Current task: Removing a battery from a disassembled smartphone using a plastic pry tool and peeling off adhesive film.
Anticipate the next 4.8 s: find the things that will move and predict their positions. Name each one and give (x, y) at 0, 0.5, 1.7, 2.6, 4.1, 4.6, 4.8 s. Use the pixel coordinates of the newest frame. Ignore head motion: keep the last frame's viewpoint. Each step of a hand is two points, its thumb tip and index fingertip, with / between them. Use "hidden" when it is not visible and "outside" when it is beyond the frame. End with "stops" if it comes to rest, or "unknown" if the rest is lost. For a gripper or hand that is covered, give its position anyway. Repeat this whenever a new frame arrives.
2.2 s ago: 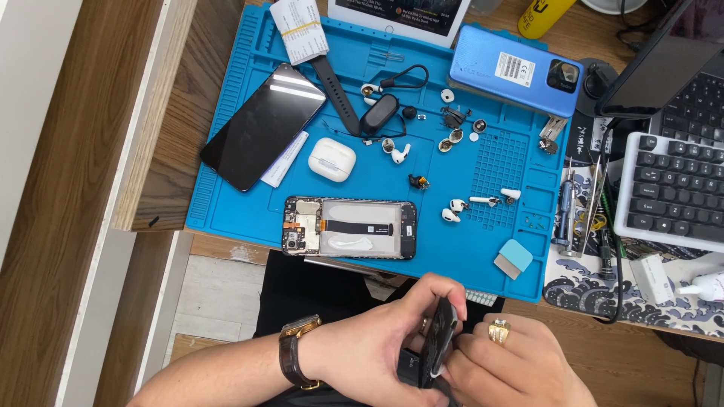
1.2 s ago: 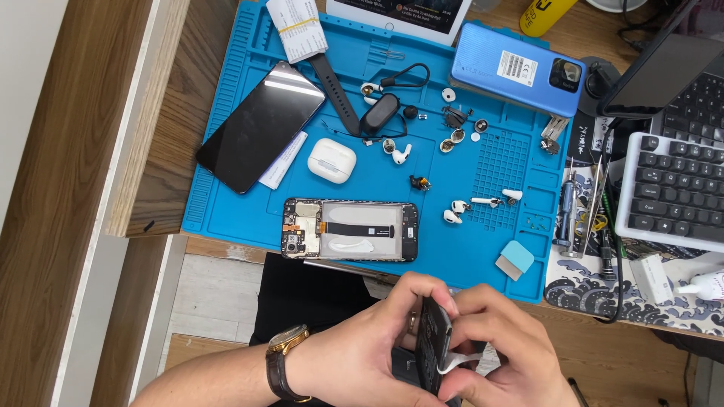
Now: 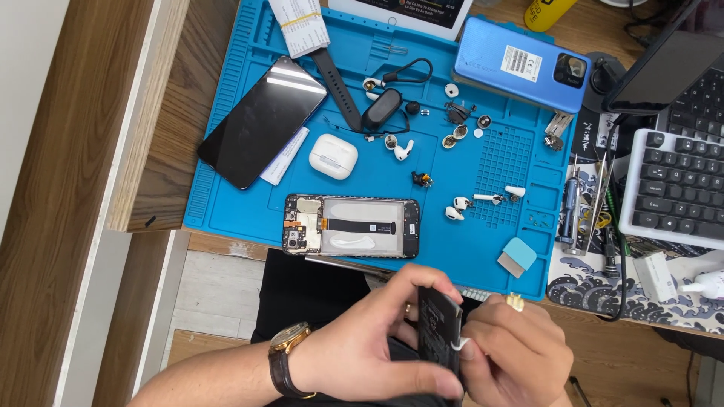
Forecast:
black phone battery: (439, 337) (430, 313) (434, 298) (422, 326) (427, 335) stops
translucent adhesive film: (460, 344) (463, 307) hidden (442, 330) (454, 336) (450, 324) (447, 319)
left hand: (452, 387)/(454, 299) (441, 304)/(445, 267) (442, 301)/(445, 261) (453, 385)/(444, 288) (447, 341)/(447, 308) (443, 321)/(446, 303) (440, 315)/(445, 299)
right hand: (466, 338)/(458, 343) (475, 310)/(472, 306) (465, 290)/(466, 294) (450, 341)/(444, 354) (459, 345)/(447, 333) (457, 327)/(452, 316) (456, 327)/(453, 313)

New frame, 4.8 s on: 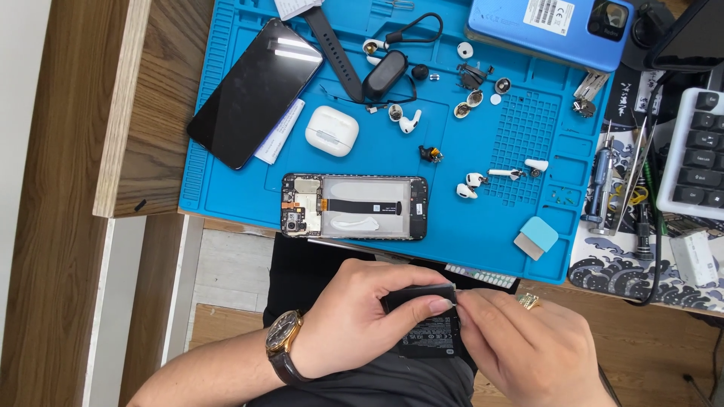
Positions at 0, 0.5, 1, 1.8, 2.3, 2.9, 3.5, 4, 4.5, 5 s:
black phone battery: (428, 323) (431, 329) (444, 345) (424, 342) (423, 347) (408, 329) (423, 310) (426, 337) (427, 344) (431, 347)
translucent adhesive film: (455, 304) (459, 311) (469, 327) (439, 339) (440, 354) (440, 343) (445, 337) (446, 354) (450, 368) (458, 376)
left hand: (445, 303)/(452, 285) (452, 311)/(455, 289) (456, 316)/(462, 307) (433, 374)/(445, 327) (429, 371)/(445, 325) (420, 345)/(416, 300) (434, 312)/(443, 260) (429, 349)/(432, 340) (427, 353)/(425, 350) (427, 353)/(422, 353)
right hand: (464, 313)/(461, 298) (468, 308)/(467, 310) (481, 335)/(476, 322) (446, 338)/(461, 357) (461, 338)/(453, 349) (480, 338)/(465, 348) (431, 347)/(449, 362) (444, 367)/(465, 388) (453, 385)/(462, 393) (462, 395)/(465, 400)

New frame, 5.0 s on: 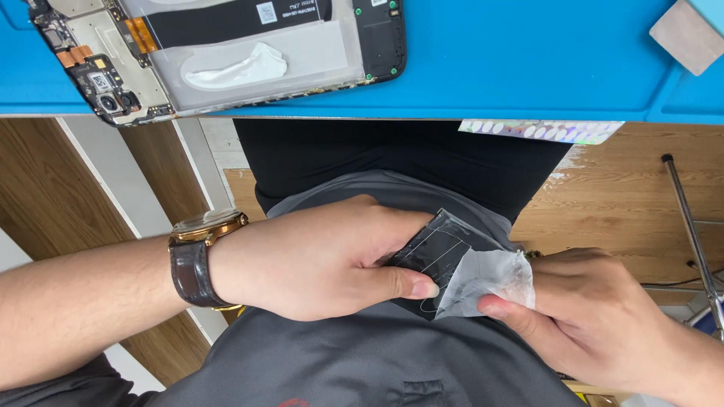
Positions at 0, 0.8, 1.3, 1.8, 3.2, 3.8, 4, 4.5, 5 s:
black phone battery: (443, 258) (440, 250) (416, 246) (415, 268) (373, 310) (334, 298) (351, 349) (483, 276) (557, 240)
translucent adhesive film: (486, 283) (502, 274) (477, 268) (474, 302) (490, 335) (573, 298) (588, 293) (424, 349) (469, 304)
left hand: (432, 286)/(424, 283) (432, 279)/(441, 270) (418, 289)/(431, 264) (405, 318)/(409, 302) (339, 330)/(321, 307) (314, 304)/(283, 312) (335, 322)/(362, 296) (436, 366)/(496, 325) (462, 291)/(457, 249)
right hand: (490, 312)/(494, 311) (505, 354)/(501, 295) (443, 298)/(488, 315) (436, 327)/(490, 335) (497, 357)/(531, 340) (576, 307)/(590, 325) (586, 279)/(593, 306) (459, 333)/(473, 335) (527, 310)/(510, 305)

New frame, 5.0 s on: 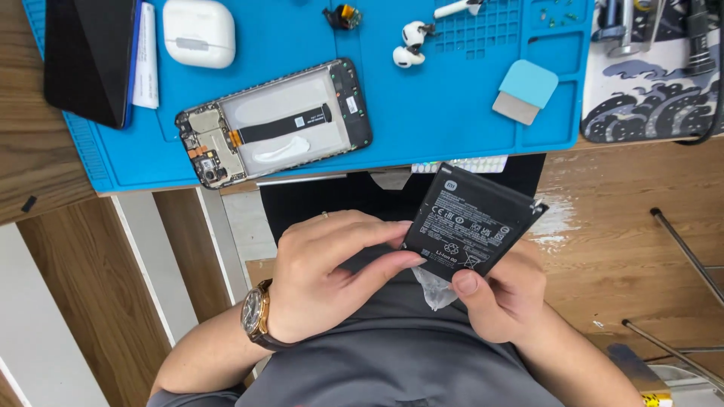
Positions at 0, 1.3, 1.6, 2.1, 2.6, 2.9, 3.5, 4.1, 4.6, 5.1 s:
black phone battery: (472, 224) (539, 231) (639, 221) (621, 216) (620, 229) (654, 241) (684, 229) (619, 248) (675, 197) (689, 206)
translucent adhesive film: (436, 288) (488, 261) (547, 250) (531, 247) (537, 253) (549, 262) (518, 267) (497, 270) (558, 264) (558, 269)
left hand: (418, 262)/(405, 228) (436, 215)/(436, 218) (507, 219)/(514, 207) (584, 198)/(586, 193) (574, 214)/(567, 208) (609, 231)/(603, 213) (599, 217)/(595, 205) (654, 218)/(657, 193) (615, 184)/(629, 179) (621, 203)/(628, 192)
right hand: (466, 276)/(471, 293) (535, 269)/(502, 264) (614, 256)/(553, 254) (570, 254)/(545, 253) (577, 253)/(551, 250) (599, 262)/(561, 248) unknown

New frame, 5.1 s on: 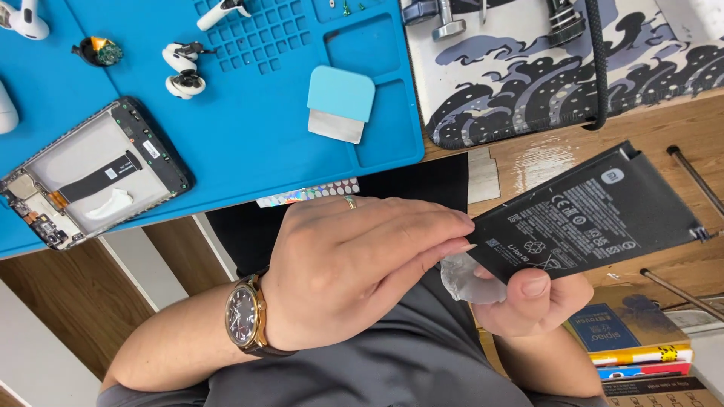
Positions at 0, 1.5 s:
black phone battery: (583, 217) (585, 304)
left hand: (452, 246)/(466, 228) (516, 262)/(494, 227)

